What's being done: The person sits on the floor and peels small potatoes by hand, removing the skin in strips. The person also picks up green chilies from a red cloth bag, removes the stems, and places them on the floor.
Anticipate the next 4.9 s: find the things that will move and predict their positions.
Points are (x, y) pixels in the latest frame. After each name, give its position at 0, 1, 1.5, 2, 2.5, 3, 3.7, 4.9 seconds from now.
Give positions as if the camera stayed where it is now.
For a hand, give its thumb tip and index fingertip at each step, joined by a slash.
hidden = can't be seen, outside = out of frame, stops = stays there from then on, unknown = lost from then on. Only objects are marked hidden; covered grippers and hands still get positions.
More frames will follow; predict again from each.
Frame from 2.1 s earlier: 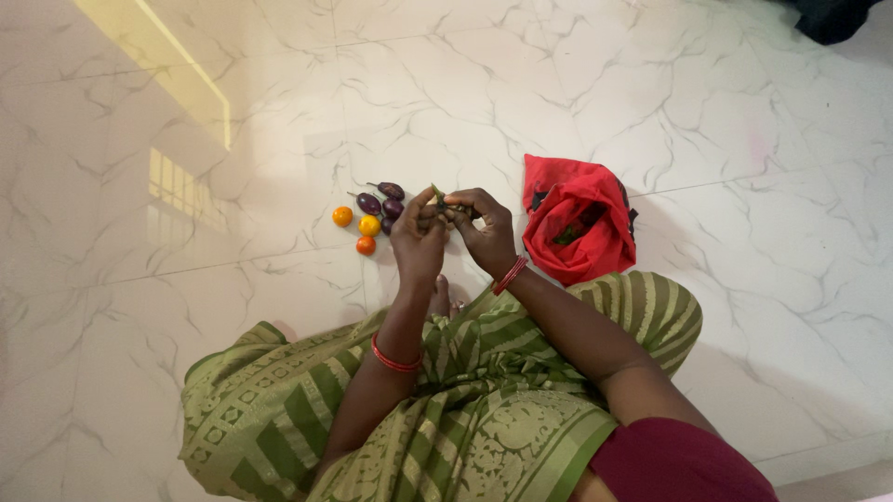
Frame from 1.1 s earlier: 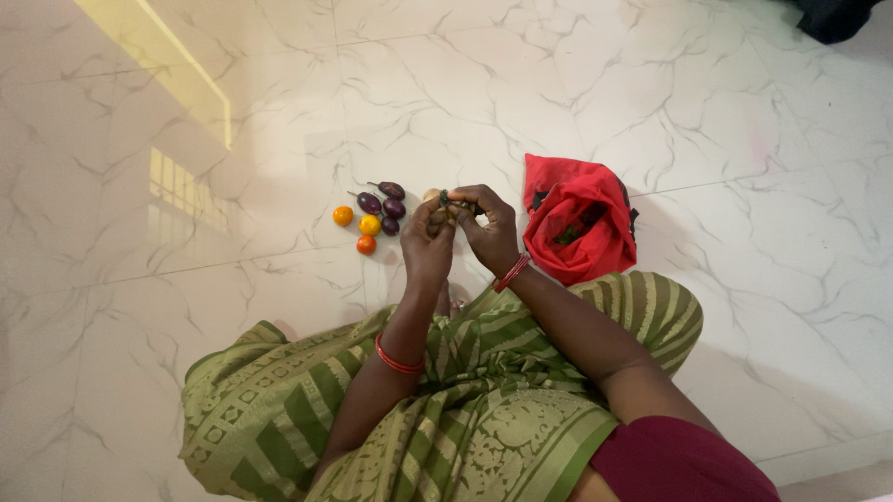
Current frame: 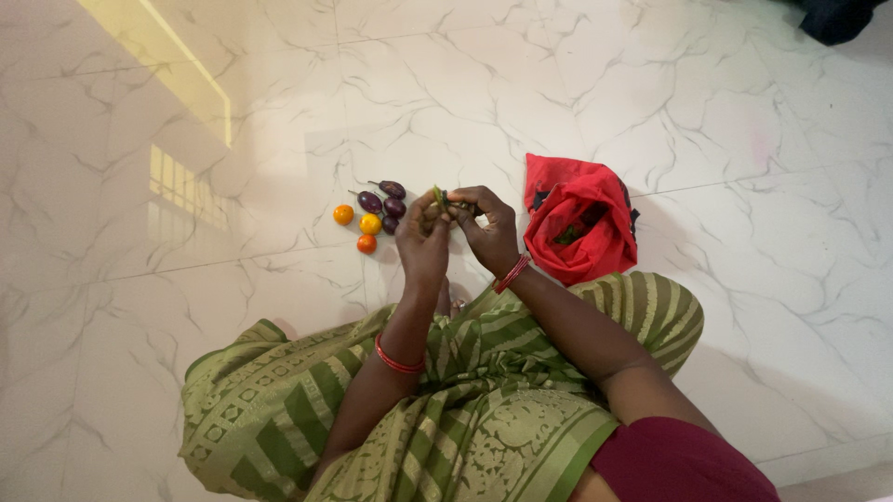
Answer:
thin yellowish-green chili: (441, 199) (428, 202) (430, 203) (439, 197) (450, 198) (441, 196) (444, 199) (493, 226)
left hand: (445, 216)/(436, 192) (439, 216)/(427, 184) (451, 222)/(441, 190) (441, 215)/(431, 179) (453, 224)/(445, 188) (442, 215)/(427, 179) (445, 216)/(445, 183) (402, 205)/(398, 191)
right hand: (453, 209)/(451, 196) (450, 213)/(446, 199) (455, 204)/(453, 192) (455, 211)/(451, 198) (459, 205)/(457, 192) (453, 212)/(448, 198) (460, 201)/(460, 188) (494, 216)/(499, 218)

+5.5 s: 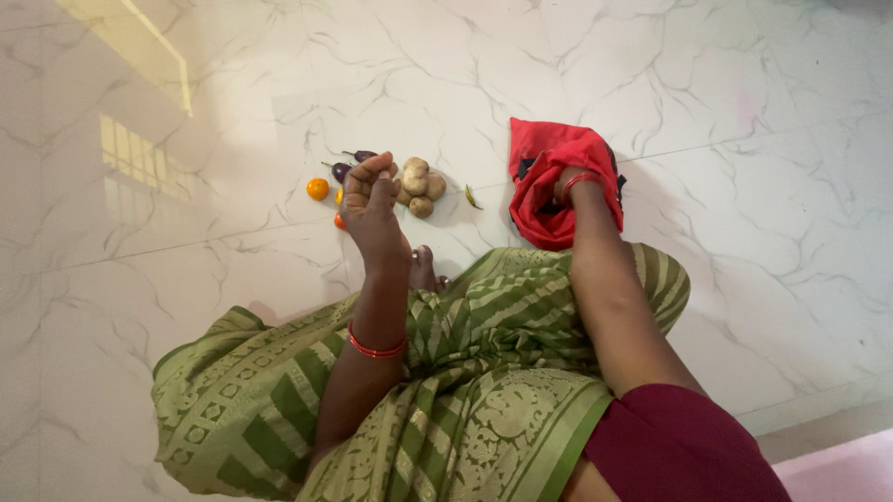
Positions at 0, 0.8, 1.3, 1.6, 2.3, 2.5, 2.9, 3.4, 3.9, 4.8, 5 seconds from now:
dark green chili: hidden hidden hidden (500, 175) (429, 179) (428, 176) (401, 168) (392, 162) (418, 172) (395, 161) (407, 163)
left hand: (385, 176)/(382, 162) (388, 172)/(385, 162) (390, 173)/(387, 161) (430, 183)/(429, 166) (430, 179)/(419, 156) (429, 181)/(420, 156) (400, 172)/(385, 150) (394, 169)/(380, 145) (421, 184)/(413, 151) (394, 173)/(384, 147) (406, 175)/(399, 152)
right hand: (555, 202)/(560, 174) (528, 187)/(543, 175) (542, 174)/(553, 173) (500, 175)/(500, 179) (438, 165)/(441, 146) (432, 168)/(424, 152) (420, 181)/(407, 166) (414, 187)/(404, 173) (425, 169)/(422, 155) (412, 188)/(405, 173) (418, 177)/(413, 164)

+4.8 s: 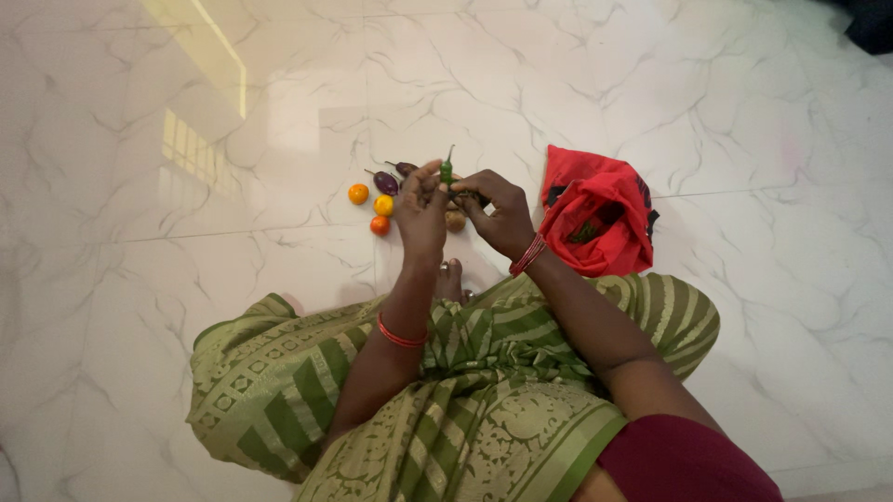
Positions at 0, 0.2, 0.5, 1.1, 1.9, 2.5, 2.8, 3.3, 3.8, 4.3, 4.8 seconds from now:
dark green chili: (446, 174) (457, 177) (463, 183) (446, 171) (442, 171) (465, 184) (446, 174) (441, 180) (456, 179) (450, 179) (437, 177)
left hand: (444, 186)/(437, 162) (455, 188)/(450, 167) (463, 190)/(459, 169) (447, 184)/(438, 156) (447, 186)/(431, 152) (464, 189)/(457, 162) (446, 179)/(442, 161) (430, 175)/(432, 162) (448, 180)/(454, 168) (439, 176)/(442, 165) (422, 173)/(423, 161)
right hand: (460, 201)/(455, 185) (466, 190)/(463, 178) (472, 183)/(472, 169) (461, 199)/(456, 183) (459, 193)/(456, 179) (468, 181)/(469, 168) (463, 188)/(460, 174) (459, 193)/(455, 181) (464, 189)/(462, 173) (460, 190)/(458, 175) (461, 194)/(454, 177)

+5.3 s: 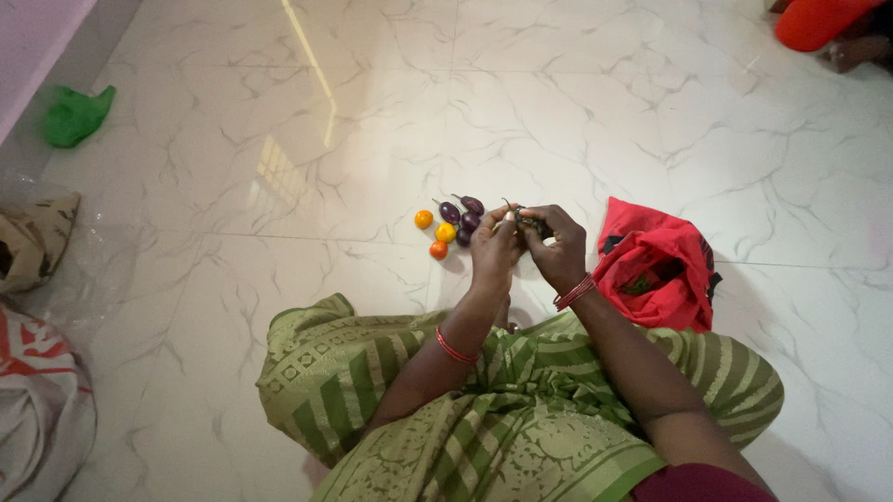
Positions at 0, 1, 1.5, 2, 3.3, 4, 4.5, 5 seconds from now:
dark green chili: (516, 219) (500, 214) (511, 220) (508, 223) (509, 222) (511, 222) (496, 224) (508, 219)
left hand: (510, 214)/(515, 207) (481, 202)/(482, 203) (504, 216)/(511, 209) (496, 213)/(505, 204) (509, 219)/(511, 206) (512, 221)/(517, 210) (489, 209)/(492, 202) (507, 222)/(515, 210)
right hand: (525, 225)/(525, 211) (519, 232)/(518, 217) (522, 233)/(519, 217) (514, 235)/(514, 220) (514, 231)/(517, 215) (515, 229)/(519, 215) (503, 243)/(506, 227) (515, 233)/(517, 218)

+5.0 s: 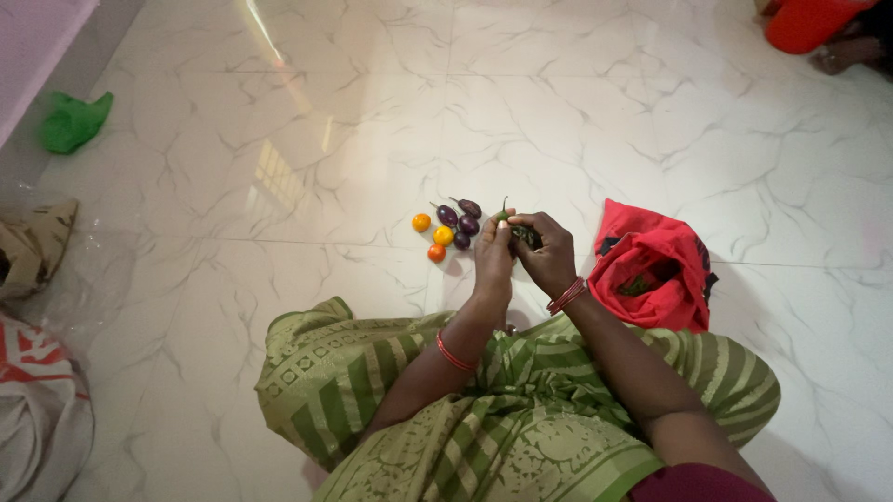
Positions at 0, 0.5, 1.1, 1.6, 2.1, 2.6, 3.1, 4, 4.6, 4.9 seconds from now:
dark green chili: (504, 220) (500, 222) (497, 226) (481, 224) (492, 228) (556, 202) (558, 252) (553, 260) stops
left hand: (503, 223)/(511, 211) (497, 227)/(506, 214) (486, 224)/(500, 213) (478, 219)/(482, 208) (498, 223)/(494, 217) (507, 226)/(504, 215) (493, 225)/(492, 216) (493, 228)/(494, 219) (504, 230)/(503, 219) (510, 233)/(508, 222)
right hand: (511, 235)/(513, 219) (506, 236)/(510, 221) (500, 245)/(505, 230) (498, 249)/(499, 235) (507, 237)/(512, 225) (561, 217)/(567, 204) (558, 258)/(566, 248) (656, 259)/(667, 257) (612, 277)/(623, 277) (611, 276)/(622, 275)

